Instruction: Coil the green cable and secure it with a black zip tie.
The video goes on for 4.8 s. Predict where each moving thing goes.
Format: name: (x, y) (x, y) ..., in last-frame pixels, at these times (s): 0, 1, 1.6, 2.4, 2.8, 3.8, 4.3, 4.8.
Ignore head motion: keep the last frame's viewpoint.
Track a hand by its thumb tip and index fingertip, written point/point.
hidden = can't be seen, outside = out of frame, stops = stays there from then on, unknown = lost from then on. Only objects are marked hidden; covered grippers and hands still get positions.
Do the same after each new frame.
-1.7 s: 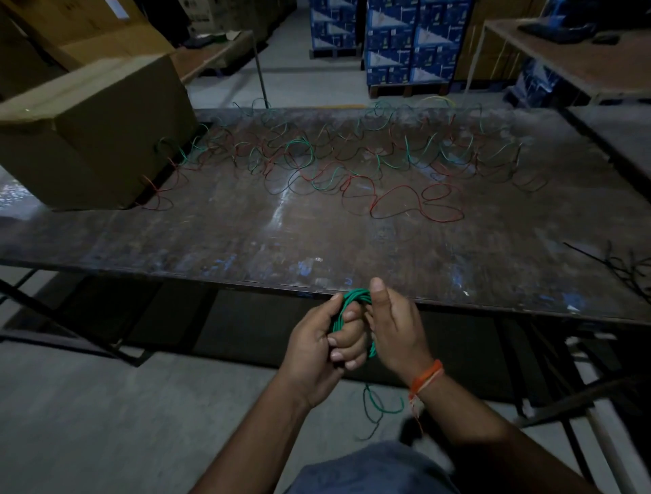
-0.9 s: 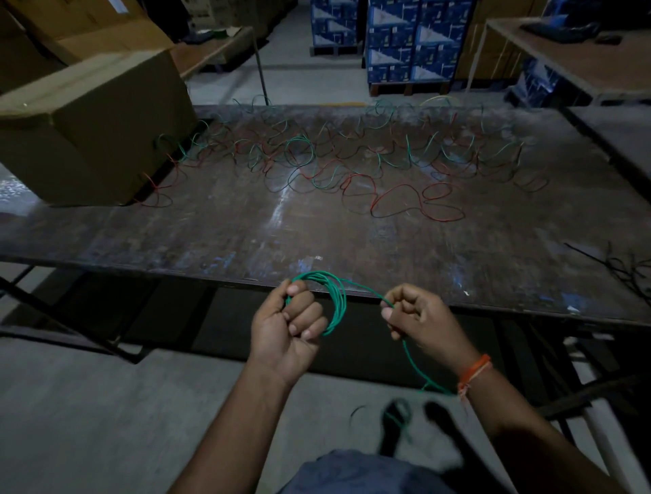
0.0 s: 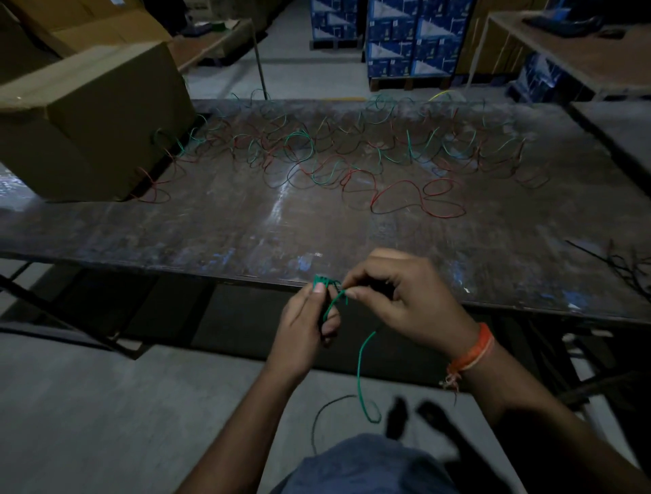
green cable: (329, 301) (361, 311) (305, 289) (333, 298) (354, 312) (298, 295) (285, 281) (305, 289)
left hand: (323, 282)/(333, 304) (348, 287)/(357, 305) (282, 278)/(279, 286) (323, 279)/(338, 306) (335, 283)/(345, 306) (269, 276)/(273, 285) (272, 266)/(287, 284) (278, 265)/(287, 281)
right hand: (349, 289)/(346, 287) (374, 262)/(367, 301) (384, 320)/(384, 319) (351, 274)/(345, 273) (364, 266)/(357, 299) (375, 321)/(368, 325) (346, 368)/(342, 375) (338, 325)/(330, 322)

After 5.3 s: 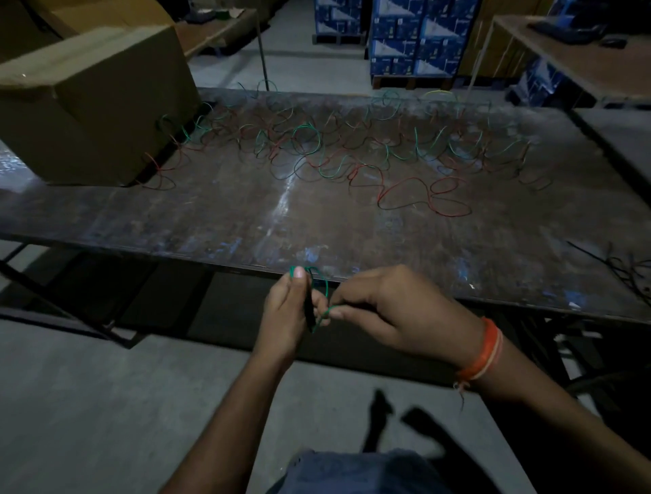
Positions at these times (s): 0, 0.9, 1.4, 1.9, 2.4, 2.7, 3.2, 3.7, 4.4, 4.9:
green cable: (310, 295) (277, 278) (264, 265) (271, 249) (301, 268) (315, 281) (329, 296) (383, 254) (472, 216) (470, 209)
left hand: (301, 265)/(316, 294) (270, 254)/(282, 278) (264, 248)/(269, 265) (272, 244)/(273, 268) (303, 256)/(294, 284) (299, 249)/(298, 274) (316, 255)/(312, 287) (372, 225)/(369, 235) (470, 184)/(461, 189) (466, 182)/(460, 188)
right hand: (332, 309)/(333, 315) (298, 254)/(298, 257) (286, 253)/(283, 255) (332, 247)/(331, 254) (338, 258)/(334, 238) (330, 266)/(335, 237) (336, 286)/(335, 261) (392, 249)/(391, 238) (476, 201)/(474, 200) (496, 195)/(475, 196)

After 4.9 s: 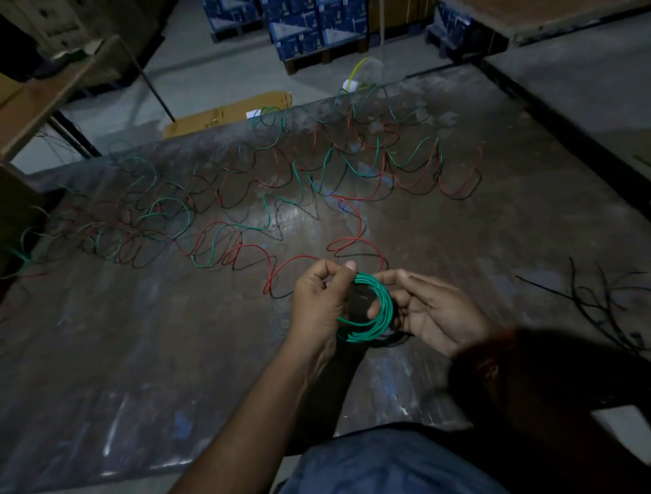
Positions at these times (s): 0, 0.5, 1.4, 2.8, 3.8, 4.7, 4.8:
left hand: (352, 264)/(342, 285) (347, 263)/(345, 283) (345, 274)/(340, 293) (329, 278)/(335, 305) (344, 270)/(350, 299) (364, 258)/(359, 281) (366, 261)/(364, 278)
right hand: (396, 273)/(370, 280) (370, 336)/(371, 309) (415, 278)/(415, 279) (385, 301)/(372, 286) (391, 298)/(376, 313) (386, 300)/(379, 285) (389, 294)/(382, 282)

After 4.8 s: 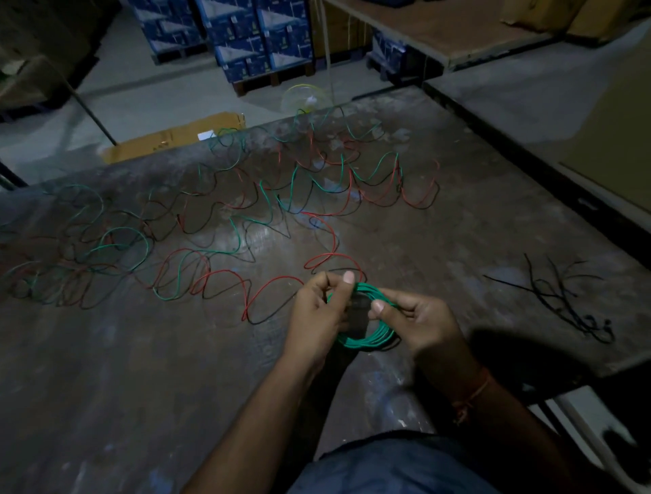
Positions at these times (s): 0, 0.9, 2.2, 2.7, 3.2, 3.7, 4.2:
green cable: (366, 317) (440, 325) (499, 305) (493, 304) (429, 320) (406, 322) (406, 326)
black zip tie: (513, 285) (513, 285) (542, 253) (522, 260) (450, 261) (421, 271) (428, 267)
left hand: (351, 276)/(351, 292) (421, 296)/(424, 298) (472, 281)/(478, 284) (467, 281)/(470, 281) (403, 299)/(408, 303) (382, 300)/(384, 304) (382, 302)/(384, 305)
right hand: (376, 306)/(368, 295) (474, 300)/(462, 311) (550, 239)/(551, 251) (536, 256)/(544, 256) (464, 264)/(470, 261) (424, 269)/(408, 253) (431, 242)/(428, 240)

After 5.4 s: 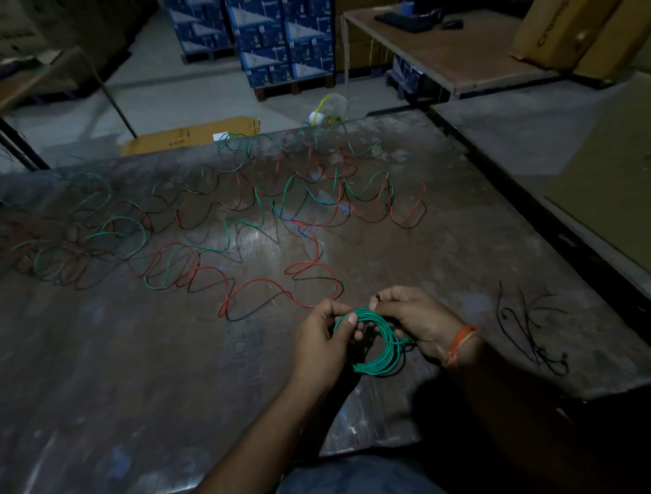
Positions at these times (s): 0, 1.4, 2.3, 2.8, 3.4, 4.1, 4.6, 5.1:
green cable: (372, 342) (365, 333) (358, 304) (361, 306) stops
black zip tie: (374, 311) (371, 338) (345, 276) (352, 274) stops
left hand: (352, 317)/(353, 320) (358, 300)/(359, 303) (347, 276)/(348, 282) (352, 276)/(353, 282) stops
right hand: (366, 306)/(369, 307) (359, 322)/(359, 288) (356, 291)/(349, 285) (362, 276)/(364, 274) (371, 273)/(365, 266) stops

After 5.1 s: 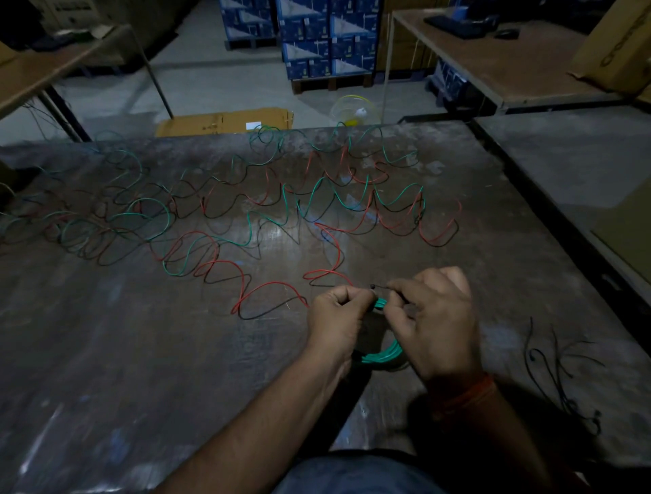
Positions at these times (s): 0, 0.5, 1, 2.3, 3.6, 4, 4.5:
green cable: (378, 331) (379, 332) (381, 333) (394, 329) (404, 329) (405, 325) (401, 331)
black zip tie: (378, 291) (379, 293) (381, 293) (390, 287) (401, 281) (398, 281) (398, 289)
left hand: (372, 296)/(373, 303) (372, 299)/(374, 306) (376, 298)/(377, 306) (387, 288)/(387, 285) (395, 281)/(402, 292) (398, 279)/(406, 282) (388, 280)/(395, 286)
right hand: (398, 293)/(394, 290) (398, 293)/(394, 290) (397, 295)/(394, 291) (411, 281)/(405, 276) (413, 283)/(406, 283) (414, 280)/(406, 283) (407, 265)/(406, 269)

